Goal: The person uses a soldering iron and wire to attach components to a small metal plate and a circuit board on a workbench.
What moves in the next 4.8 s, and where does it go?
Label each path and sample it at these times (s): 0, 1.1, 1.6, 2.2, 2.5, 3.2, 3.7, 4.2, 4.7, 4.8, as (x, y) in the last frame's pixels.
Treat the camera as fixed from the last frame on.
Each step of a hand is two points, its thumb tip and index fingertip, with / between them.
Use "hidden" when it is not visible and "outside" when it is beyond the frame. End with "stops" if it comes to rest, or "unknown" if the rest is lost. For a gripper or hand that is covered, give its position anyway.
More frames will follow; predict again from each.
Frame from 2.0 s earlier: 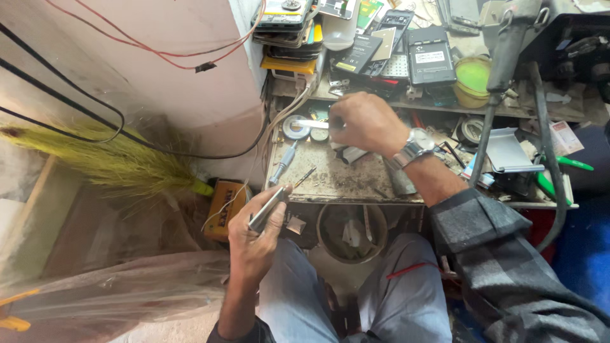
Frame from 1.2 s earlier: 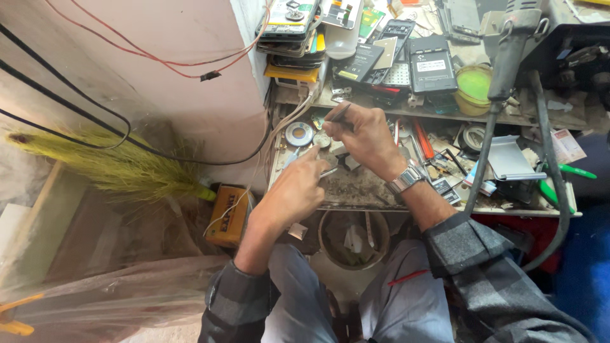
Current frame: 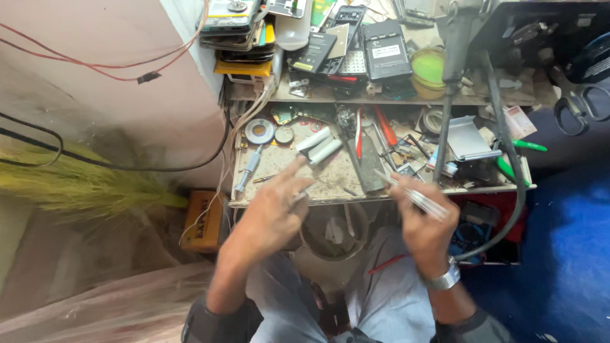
flat silver metal plate: (301, 193) (349, 204) (309, 230) (312, 240) (284, 264) (242, 301) (234, 295) (215, 250) (233, 209) (233, 208)
metal tweezers: (412, 194) (371, 213) (426, 185) (402, 192) (411, 170) hidden hidden hidden (401, 148) (401, 148)
blue and white solder wire spool: (259, 131) (259, 131) (259, 131) (259, 131) (259, 131) (257, 126) (256, 122) (273, 119) (275, 204) (274, 203)
left hand: (304, 202)/(311, 183) (344, 217)/(345, 214) (309, 242)/(326, 221) (314, 252)/(328, 234) (289, 278)/(302, 252) (255, 300)/(259, 277) (252, 295)/(244, 264) (233, 242)/(218, 218) (261, 206)/(247, 176) (260, 207)/(246, 178)
right hand: (395, 188)/(400, 180) (374, 218)/(369, 208) (412, 185)/(411, 177) (388, 187)/(391, 174) (401, 165)/(409, 155) (252, 134)/(266, 118) (252, 133)/(266, 115) (272, 134)/(281, 117) (293, 224)/(291, 180) (296, 221)/(295, 195)

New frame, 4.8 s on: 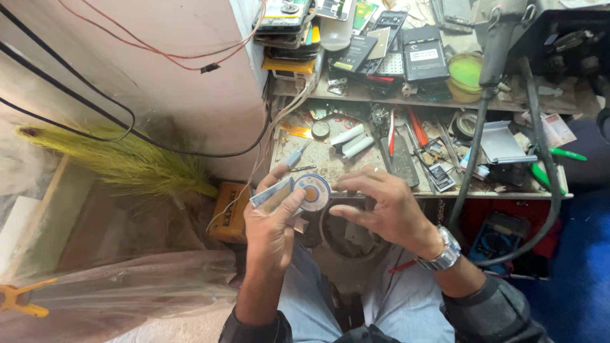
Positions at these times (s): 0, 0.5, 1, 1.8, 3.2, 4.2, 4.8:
flat silver metal plate: (273, 194) (271, 213) (255, 210) (282, 167) (264, 197) (264, 230) (256, 245)
blue and white solder wire spool: (311, 193) (308, 213) (291, 206) (317, 170) (346, 146) (346, 168) (346, 168)
bunch of white rolled wrappers: (353, 141) (353, 141) (365, 111) (436, 46) stops
left hand: (299, 195)/(285, 168) (300, 212)/(276, 182) (283, 206)/(261, 180) (307, 168)/(290, 146) (284, 194)/(274, 172) (280, 229)/(277, 215) (270, 242)/(269, 233)
right hand: (335, 210)/(337, 185) (350, 179)/(347, 168) (368, 121)/(366, 109) (355, 155)/(353, 127) (353, 146)/(370, 116) (366, 149)/(363, 128) (375, 132)/(379, 122)

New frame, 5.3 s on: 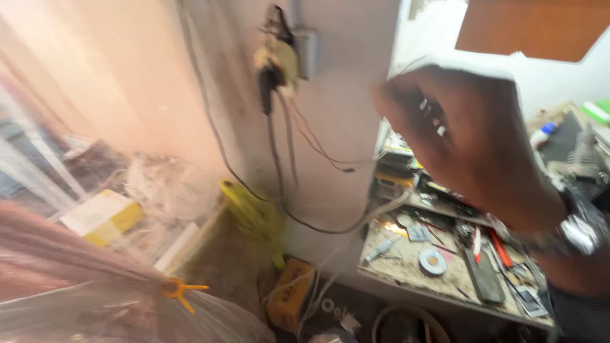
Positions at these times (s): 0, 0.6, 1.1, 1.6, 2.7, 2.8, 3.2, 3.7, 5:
flat silver metal plate: hidden hidden hidden hidden (316, 195) (318, 195) (321, 198) (322, 198) (386, 181)
blue-handled soldering iron: hidden hidden hidden hidden (396, 219) (398, 218) (395, 220) (395, 219) (461, 238)
left hand: (301, 296)/(301, 280) (293, 294)/(292, 280) (291, 291)/(290, 279) (288, 289)/(286, 280) (329, 197)/(325, 189) (331, 199)/(327, 190) (334, 200)/(329, 189) (335, 199)/(329, 190) (392, 187)/(387, 170)
right hand: (389, 106)/(394, 101) (317, 47)/(327, 41) (322, 60)/(326, 49) (342, 106)/(345, 83) (384, 208)/(395, 194) (385, 210)/(394, 195) (381, 214)/(389, 197) (382, 214)/(388, 194) (447, 230)/(455, 219)

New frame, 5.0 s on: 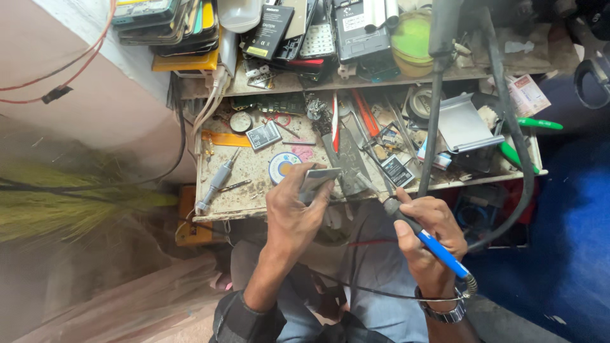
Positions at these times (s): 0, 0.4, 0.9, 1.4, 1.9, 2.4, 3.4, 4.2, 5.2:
blue-handled soldering iron: (414, 229) (407, 227) (403, 228) stops
right hand: (399, 221)/(405, 207) (392, 224)/(397, 208) (387, 226)/(392, 210) stops

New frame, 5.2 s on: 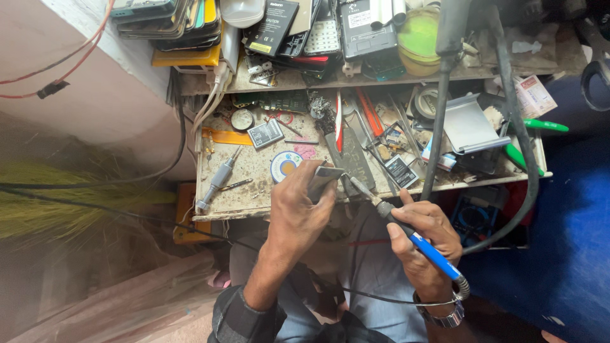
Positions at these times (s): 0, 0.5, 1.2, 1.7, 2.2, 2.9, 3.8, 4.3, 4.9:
flat silver metal plate: (325, 179) (325, 176) (324, 195) (332, 214) (312, 227) (273, 221) (274, 221) (316, 192) (326, 182)
blue-handled soldering iron: (406, 229) (417, 228) (436, 210) (391, 210) (366, 211) (346, 220) (347, 217) (423, 219) (419, 224)
left hand: (332, 183)/(326, 167) (331, 179)/(323, 160) (324, 204)/(332, 196) (336, 232)/(346, 226) (313, 237)/(297, 212) (283, 220)/(275, 209) (287, 222)/(279, 208) (321, 197)/(320, 180) (331, 188)/(333, 172)
right hand: (391, 225)/(396, 212) (402, 224)/(407, 210) (429, 214)/(429, 190) (365, 228)/(384, 195) (346, 219)/(359, 197) (338, 219)/(343, 198) (339, 218)/(345, 197) (422, 217)/(420, 199) (415, 220)/(413, 208)

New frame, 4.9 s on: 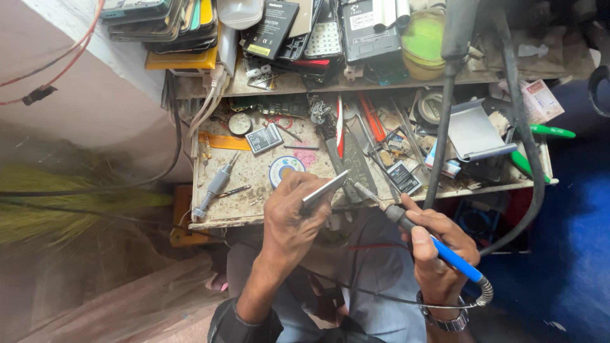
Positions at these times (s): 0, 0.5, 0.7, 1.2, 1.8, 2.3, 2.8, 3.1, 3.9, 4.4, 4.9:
blue-handled soldering iron: (419, 232) (415, 234) (415, 234) (405, 239) (402, 241) (404, 239) (409, 237) (409, 237) (403, 241) (409, 239) (407, 239)
right hand: (416, 228)/(413, 215) (410, 228)/(408, 215) (410, 230)/(409, 216) (397, 236)/(398, 222) (391, 243)/(394, 226) (394, 242)/(396, 226) (400, 236)/(402, 220) (401, 235)/(403, 220) (392, 243)/(393, 226) (401, 240)/(402, 224) (397, 241)/(399, 222)

